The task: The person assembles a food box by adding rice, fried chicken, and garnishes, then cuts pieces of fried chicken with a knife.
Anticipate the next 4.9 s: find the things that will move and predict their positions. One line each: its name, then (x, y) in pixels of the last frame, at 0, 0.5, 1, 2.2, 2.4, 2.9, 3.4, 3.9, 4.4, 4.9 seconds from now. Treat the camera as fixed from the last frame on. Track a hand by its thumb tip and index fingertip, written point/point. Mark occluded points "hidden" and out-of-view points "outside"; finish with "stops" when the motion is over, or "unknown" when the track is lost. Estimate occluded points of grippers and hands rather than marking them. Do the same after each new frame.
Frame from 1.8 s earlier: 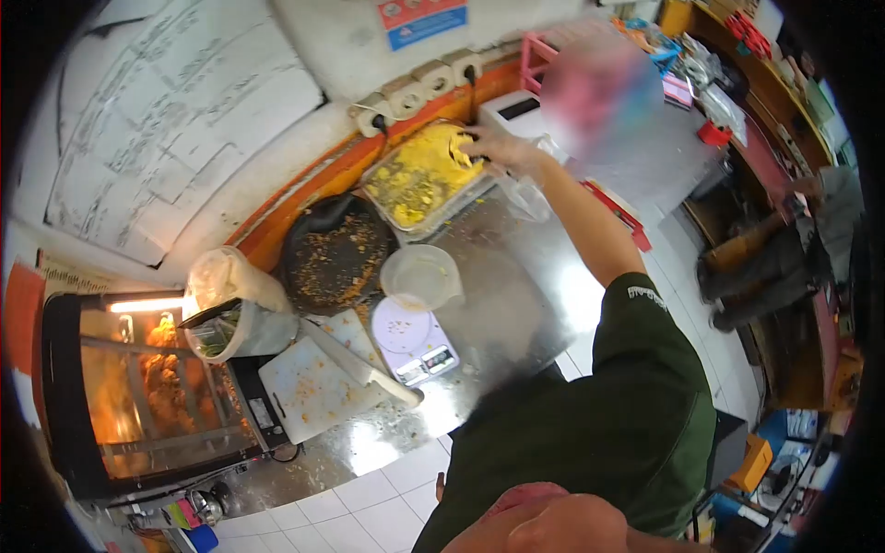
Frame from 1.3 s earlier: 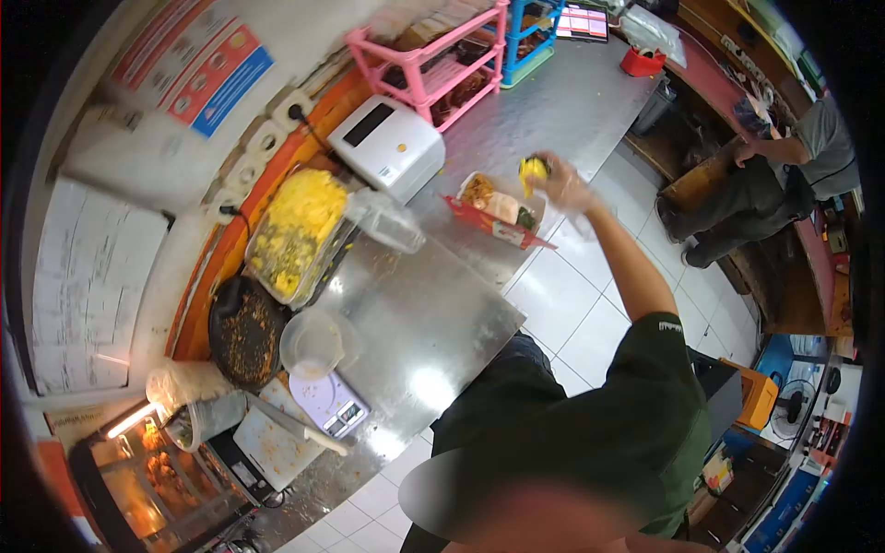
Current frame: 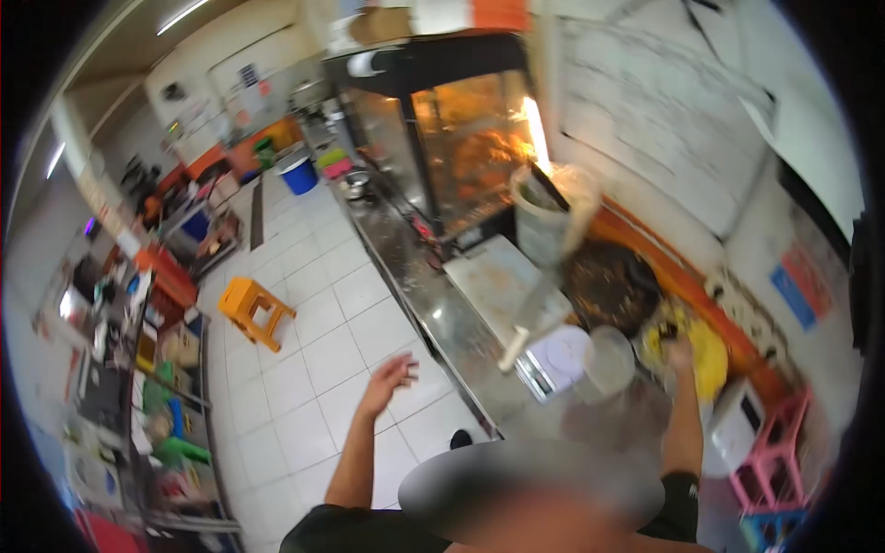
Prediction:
long white order slip: hidden (361, 63) (372, 66) (594, 186) (719, 285) (802, 411) (767, 448) (711, 507) outside outside
left hand: (405, 367)/(410, 356) (354, 68)/(352, 72) (370, 63)/(367, 52) (565, 230)/(606, 171) (682, 333)/(729, 267) (766, 443)/(814, 388) (735, 472)/(781, 429) (695, 537)/(714, 491) outside/(691, 544) outside
right hand: (665, 343)/(671, 333) (632, 357)/(648, 347) (606, 425)/(621, 421) (631, 475)/(646, 469) (665, 493)/(679, 483) (699, 527)/(711, 515) outside unknown

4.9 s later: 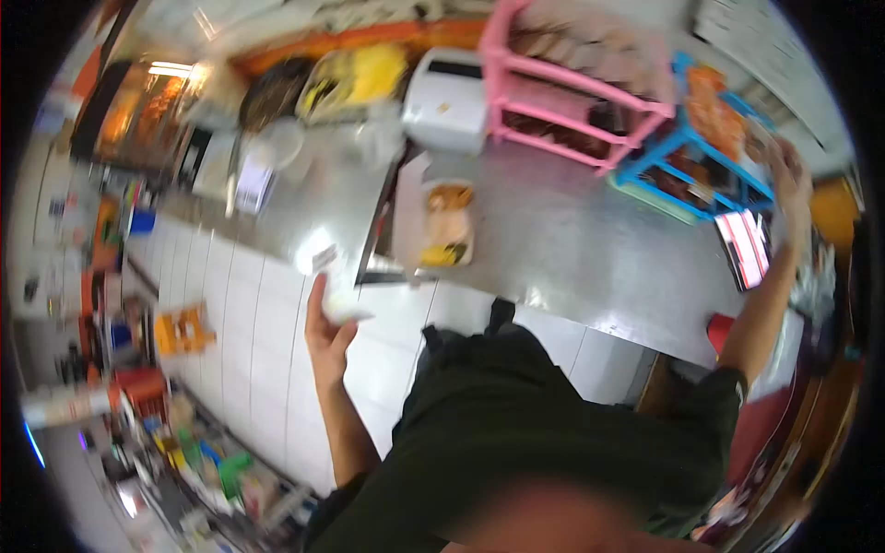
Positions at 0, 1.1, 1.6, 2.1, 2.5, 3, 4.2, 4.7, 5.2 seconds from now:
red takeaway box with food: (442, 223) (516, 248) (630, 269) (631, 261) stops
long white order slip: (336, 283) (394, 302) (456, 276) (516, 276) (529, 299) (562, 343) hidden hidden hidden
clear packet of brown condiment: (759, 142) (550, 274) (623, 301) (627, 299) (627, 299) (627, 299) hidden hidden hidden
orange sauce packet: hidden hidden hidden (715, 111) (761, 176) (685, 290) hidden hidden hidden
left hand: (356, 322)/(322, 279) (403, 332)/(379, 290) (448, 303)/(448, 259) (506, 305)/(515, 252) (517, 323)/(530, 278) (553, 348)/(574, 334) (387, 340)/(386, 334) (251, 343)/(260, 336) (76, 208)/(73, 203)
right hand: (772, 145)/(766, 134) (560, 284)/(559, 272) (623, 320)/(626, 307) (717, 132)/(722, 135) (776, 189)/(764, 182) (623, 329)/(629, 313) (520, 364)/(527, 352) (296, 310)/(299, 295) (197, 236)/(203, 230)

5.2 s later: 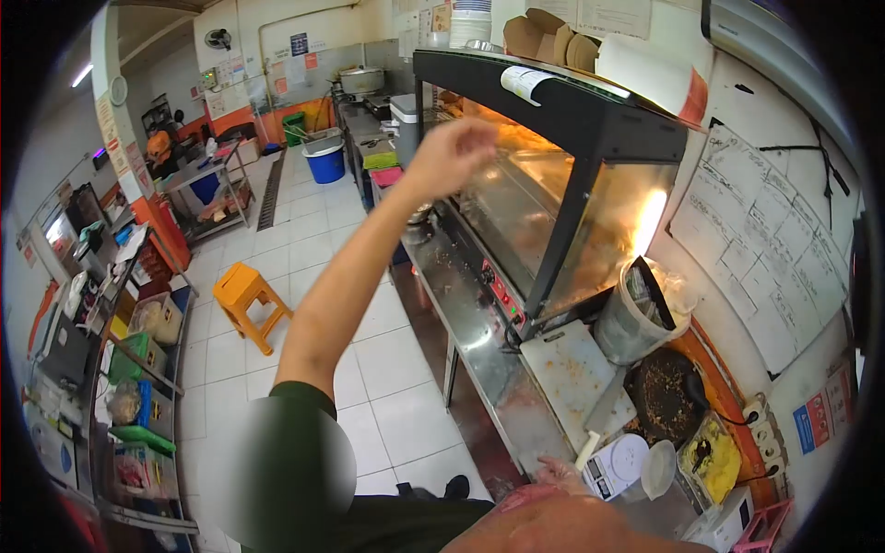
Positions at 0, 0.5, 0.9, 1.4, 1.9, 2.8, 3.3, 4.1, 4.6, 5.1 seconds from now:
left hand: (494, 155)/(494, 137) (515, 79)/(533, 66) (519, 80)/(536, 70) (500, 64)/(514, 55) (501, 67)/(514, 64) (495, 70)/(511, 64) (492, 82)/(510, 62) (633, 260)/(654, 249) (753, 486)/(769, 478) unknown
right hand: (543, 476)/(540, 463) (501, 406)/(513, 403) (443, 389)/(458, 390) (427, 380)/(443, 386) (424, 385)/(439, 393) (413, 380)/(429, 388) (416, 397)/(432, 406) outside unknown

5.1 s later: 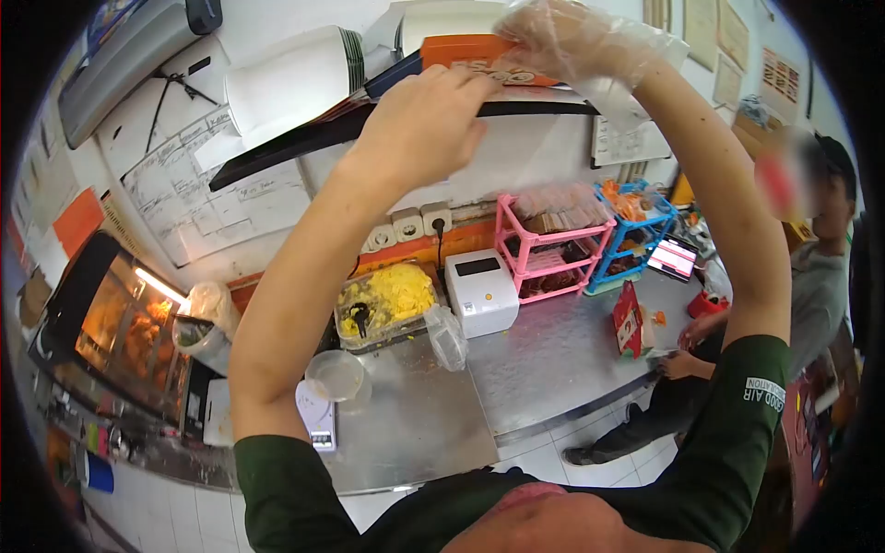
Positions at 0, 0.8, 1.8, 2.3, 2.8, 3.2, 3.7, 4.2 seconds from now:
orange and blue katsu box: (470, 61) hidden (583, 233) (556, 381) (513, 372) stops
orange and blue katsu box: hidden hidden hidden (660, 333) (695, 322) (667, 352) (614, 359) (584, 349)
orange and blue katsu box: hidden hidden hidden (663, 337) (665, 344) (666, 349) (667, 354) (618, 338)
left hand: (476, 124)/(484, 94) (489, 109)/(477, 105) (516, 304)/(506, 232) (529, 383)/(539, 368) (497, 379)/(486, 369) (599, 385)/(598, 371) (568, 380)/(579, 379) (554, 362)/(547, 356)
right hand: (511, 66)/(520, 47) (537, 97)/(528, 90) (720, 241)/(711, 222) (646, 360)/(641, 365) (682, 363)/(678, 367) (678, 380)/(669, 379) (689, 361)/(682, 361) (614, 344)/(615, 346)

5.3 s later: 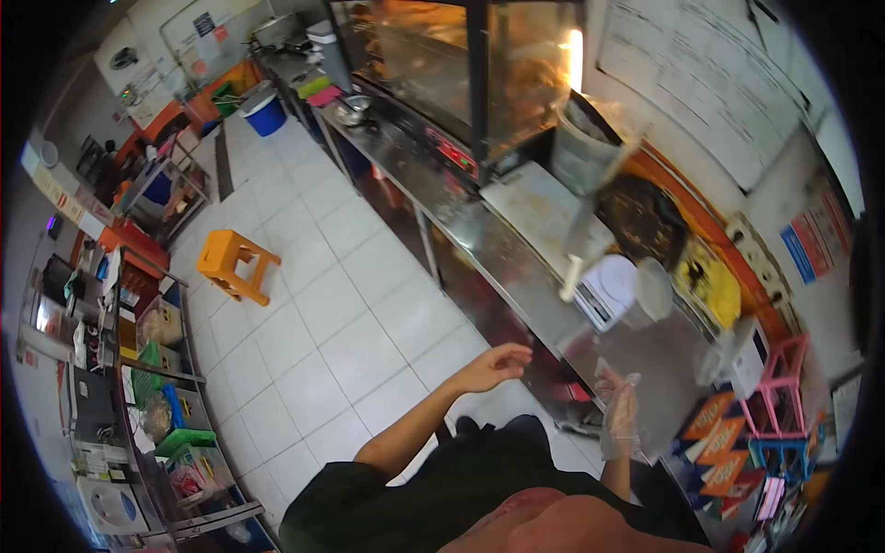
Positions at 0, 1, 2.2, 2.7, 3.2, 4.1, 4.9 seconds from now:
left hand: (522, 374)/(532, 354) (300, 260)/(305, 268) (301, 148)/(305, 155) (299, 180)/(302, 188) (300, 161)/(303, 169) (300, 163)/(302, 172) (306, 162)/(309, 169)
right hand: (633, 383)/(613, 372) (343, 17)/(348, 13) outside (362, 1)/outside (366, 4)/outside (347, 8)/(355, 4) (353, 10)/(360, 4)

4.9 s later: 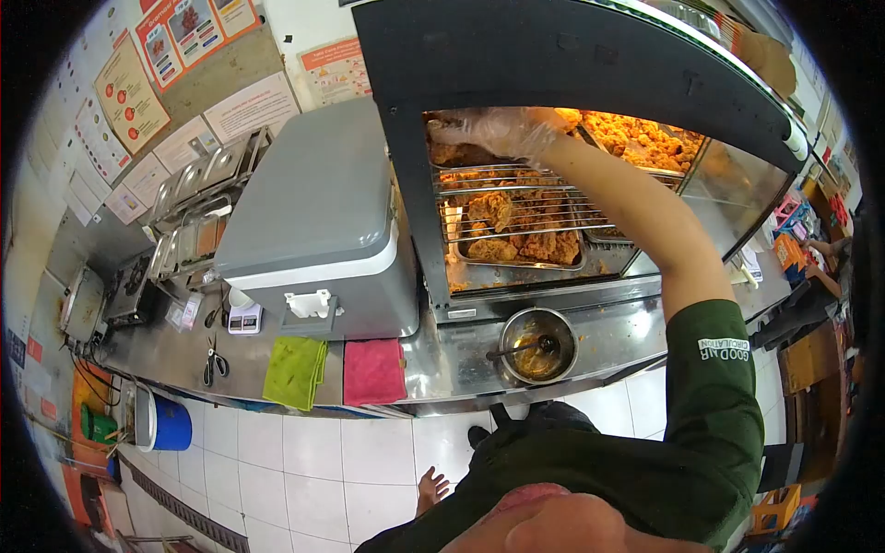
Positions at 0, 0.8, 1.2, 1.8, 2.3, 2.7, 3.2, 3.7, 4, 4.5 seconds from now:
sliding glass warmer door: (719, 200) (719, 200) (719, 200) (731, 215) (629, 179) (751, 189) hidden hidden hidden hidden
fried chicken cutlet: hidden (523, 214) (596, 305) (742, 346) (725, 276) (725, 276) (737, 272) (738, 271) (739, 268) (746, 263)
fried chicken cutlet: hidden (549, 170) (622, 282) (751, 343) (723, 258) stops
pale fried chicken cutlet: hidden (495, 185) (593, 263) (680, 247) (710, 241) stops
white-handled kitchen knife: hidden hidden hidden (731, 257) (731, 257) (729, 250) (748, 270) (747, 266) (747, 265) (746, 274)
left hand: (430, 468)/(431, 466) (440, 479)/(442, 479) (504, 438)/(510, 438) (722, 214)/(722, 193) (650, 226)/(628, 224) (749, 274)/(747, 258) (745, 278)/(739, 263) (728, 265)/(723, 254) (745, 276)/(742, 265) (751, 256)/(746, 246)
right hand: (443, 133)/(436, 110) (516, 221)/(539, 170) (659, 280)/(625, 262) (764, 337)/(760, 333) (751, 263)/(743, 267) (745, 268)/(742, 256) (760, 274)/(753, 276) (766, 282)/(763, 281) stops

